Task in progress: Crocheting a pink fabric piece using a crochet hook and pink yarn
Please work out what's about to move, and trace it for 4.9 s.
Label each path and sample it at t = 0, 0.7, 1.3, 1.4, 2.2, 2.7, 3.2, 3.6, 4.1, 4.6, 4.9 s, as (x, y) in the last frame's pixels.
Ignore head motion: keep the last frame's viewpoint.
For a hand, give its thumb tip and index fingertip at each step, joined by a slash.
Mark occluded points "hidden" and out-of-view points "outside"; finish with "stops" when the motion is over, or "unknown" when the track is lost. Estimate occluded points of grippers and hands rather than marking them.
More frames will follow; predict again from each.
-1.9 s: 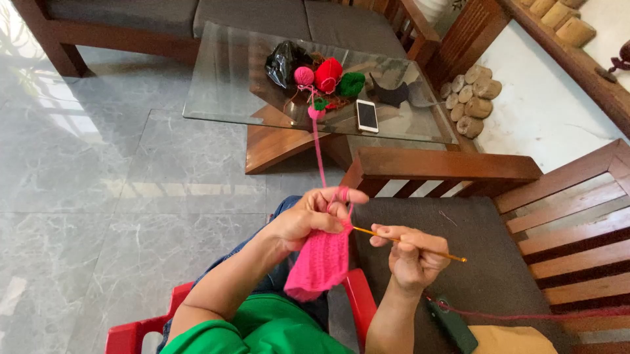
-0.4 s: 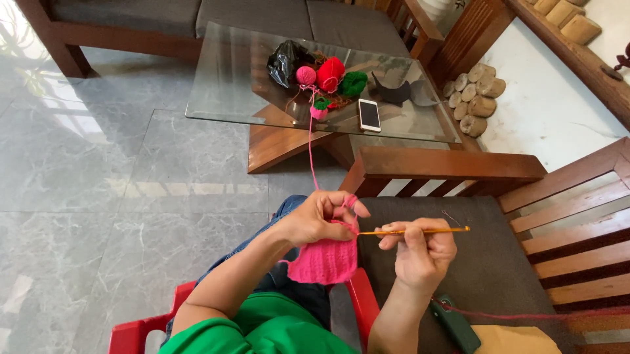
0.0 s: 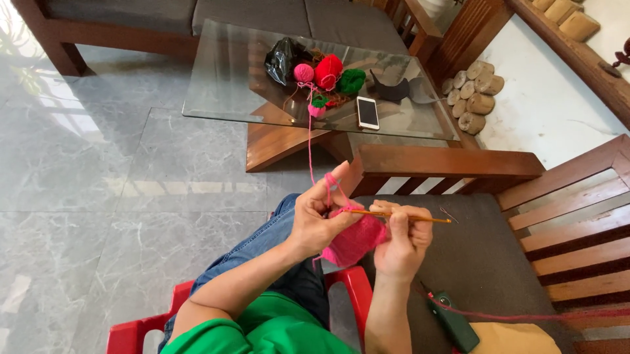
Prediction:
orange crochet hook: (399, 216) (386, 222) (390, 224) (378, 227) (396, 204) (405, 204) (404, 205) (405, 208) (411, 212) (414, 214) (406, 209)
pink crocheted fabric piece: (352, 239) (342, 244) (346, 239) (348, 234) (331, 240) (330, 241) (337, 239) (337, 239) (339, 235) (335, 247) (331, 246)
left hand: (361, 215)/(346, 164) (361, 216)/(342, 168) (361, 219)/(345, 171) (365, 217)/(348, 170) (360, 226)/(360, 184) (350, 219)/(358, 188) (357, 227)/(364, 184) (361, 234)/(367, 194) (357, 230)/(362, 196) (360, 230)/(364, 195) (359, 235)/(361, 186)
right hand: (397, 211)/(396, 216) (375, 215)/(383, 220) (368, 209)/(370, 207) (364, 211)/(367, 208) (397, 203)/(389, 205) (402, 205)/(396, 207) (405, 205)/(399, 207) (407, 208)/(401, 211) (407, 213)/(401, 215) (402, 212)/(403, 218) (394, 210)/(393, 215)

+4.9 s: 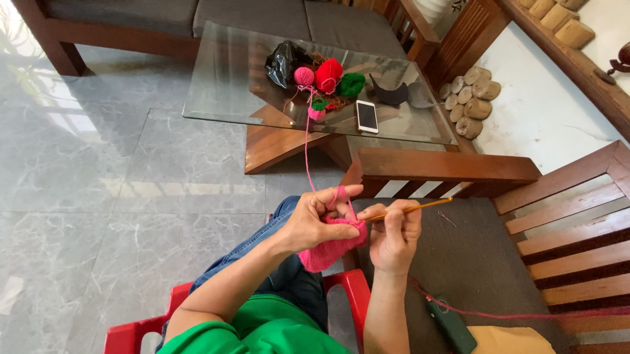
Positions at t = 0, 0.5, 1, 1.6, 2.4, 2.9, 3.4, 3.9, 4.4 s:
orange crochet hook: (406, 210) (391, 211) (395, 204) (392, 202) (398, 213) (403, 212) (396, 226) (358, 233) (392, 242)
pink crocheted fabric piece: (331, 247) (347, 243) (348, 238) (332, 244) (315, 244) (328, 246) (328, 243) (331, 244) (326, 251)
left hand: (359, 236)/(361, 187) (362, 223)/(352, 176) (368, 225)/(339, 159) (360, 232)/(352, 161) (346, 233)/(360, 188) (353, 234)/(359, 187) (352, 221)/(353, 186) (353, 211)/(338, 167) (350, 232)/(343, 169)
right hand: (394, 211)/(392, 216) (374, 205)/(380, 207) (386, 200)/(389, 200) (390, 201)/(390, 201) (385, 213)/(389, 216) (396, 212)/(398, 212) (376, 220)/(384, 222) (344, 217)/(351, 222) (371, 231)/(372, 227)

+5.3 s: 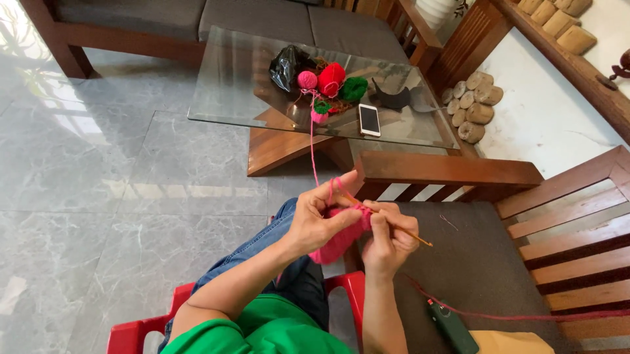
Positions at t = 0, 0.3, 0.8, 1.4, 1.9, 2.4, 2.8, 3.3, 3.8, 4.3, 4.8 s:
orange crochet hook: (389, 219) (371, 230) (369, 233) (409, 230) (411, 235) (411, 239) (406, 228) (382, 235) (394, 222) (397, 237) (410, 239)
pink crocheted fabric piece: (340, 237) (339, 242) (340, 239) (334, 248) (332, 258) (333, 255) (344, 257) (344, 248) (345, 243) (342, 242) (334, 248)
left hand: (364, 217)/(357, 175) (358, 213)/(345, 167) (357, 213)/(343, 167) (356, 221)/(355, 175) (354, 229)/(366, 204) (352, 228)/(367, 212) (364, 228)/(368, 191) (362, 212)/(361, 186) (364, 218)/(357, 180) (358, 213)/(354, 182) (358, 220)/(368, 211)
right hand: (372, 213)/(379, 216) (358, 219)/(365, 223) (355, 222)/(363, 227) (395, 223)/(395, 227) (399, 230)/(403, 236) (402, 230)/(404, 238) (397, 223)/(404, 227) (363, 218)/(367, 222) (383, 219)/(386, 220) (386, 230)/(387, 229) (397, 229)/(393, 233)

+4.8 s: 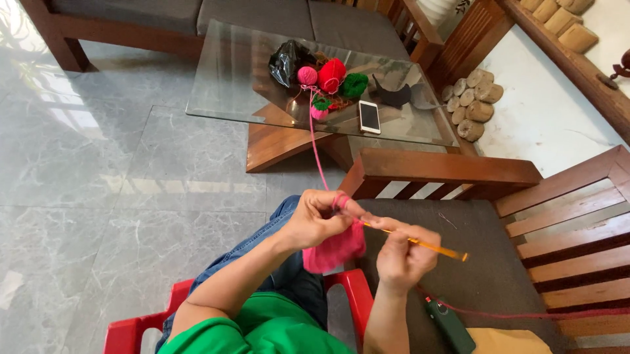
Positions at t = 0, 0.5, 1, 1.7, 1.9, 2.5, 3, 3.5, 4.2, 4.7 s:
orange crochet hook: (411, 239) (409, 232) (416, 226) (401, 219) (399, 218) (410, 226) (406, 231) (389, 227) (413, 228) (413, 243)
pink crocheted fabric piece: (335, 248) (340, 247) (342, 249) (348, 251) (351, 252) (373, 273) (357, 249) (350, 251) (351, 246) (347, 241)
left hand: (359, 219)/(369, 210) (359, 216)/(357, 203) (360, 220)/(357, 207) (363, 218)/(363, 196) (370, 225)/(371, 199) (336, 207)/(319, 235) (381, 232)/(355, 160) (370, 220)/(345, 159) (363, 214)/(335, 154) (359, 209)/(347, 156)
right hand: (399, 229)/(394, 233) (400, 226)/(400, 229) (414, 222)/(414, 224) (396, 217)/(396, 218) (386, 212)/(386, 214) (412, 223)/(405, 225) (390, 225)/(392, 220) (385, 223)/(388, 221) (406, 226)/(401, 221) (407, 236)/(402, 234)

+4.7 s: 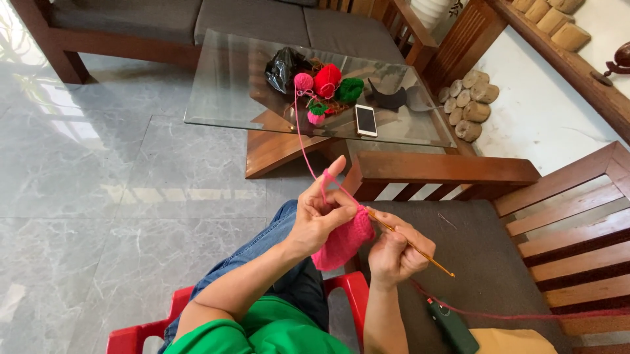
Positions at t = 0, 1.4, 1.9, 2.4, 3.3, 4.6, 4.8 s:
orange crochet hook: (408, 243) (380, 267) (419, 234) (385, 232) (391, 224) (409, 240) (412, 242)
pink crocheted fabric piece: (343, 242) (350, 224) (345, 264) (345, 247) (348, 249) (340, 246) (332, 253)
left hand: (354, 210)/(340, 158) (347, 209)/(362, 201) (359, 222)/(363, 205) (356, 212)/(347, 179) (369, 225)/(343, 159) (353, 211)/(349, 171) (349, 216)/(355, 185)
right hand: (402, 236)/(397, 234) (366, 246)/(370, 240) (410, 231)/(410, 228) (371, 219)/(370, 219) (377, 223)/(380, 218) (404, 237)/(400, 231) (407, 240)/(401, 236)

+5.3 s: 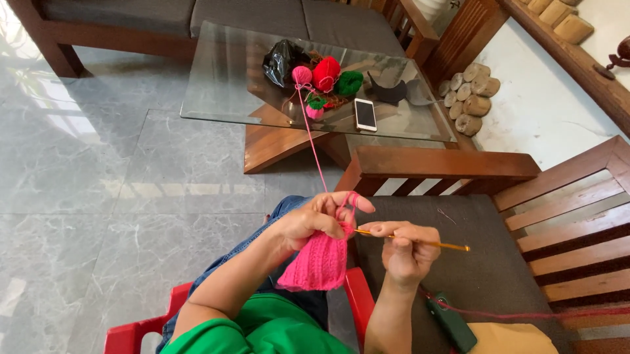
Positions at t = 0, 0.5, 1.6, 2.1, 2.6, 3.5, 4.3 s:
orange crochet hook: (411, 240) (420, 222) (404, 228) (424, 233) (397, 217) (411, 229) (415, 232)
pink crocheted fabric piece: (317, 262) (339, 247) (348, 248) (339, 251) (345, 237) (340, 242) (332, 256)
left hand: (344, 237)/(369, 206) (366, 237)/(370, 198) (367, 225)/(362, 174) (359, 223)/(367, 191) (364, 213)/(354, 180) (359, 221)/(352, 170) (346, 229)/(361, 202)
right hand: (404, 241)/(397, 235) (421, 222)/(414, 221) (395, 227)/(386, 220) (421, 234)/(409, 228) (391, 214)/(382, 212) (409, 229)/(399, 222) (416, 231)/(407, 229)

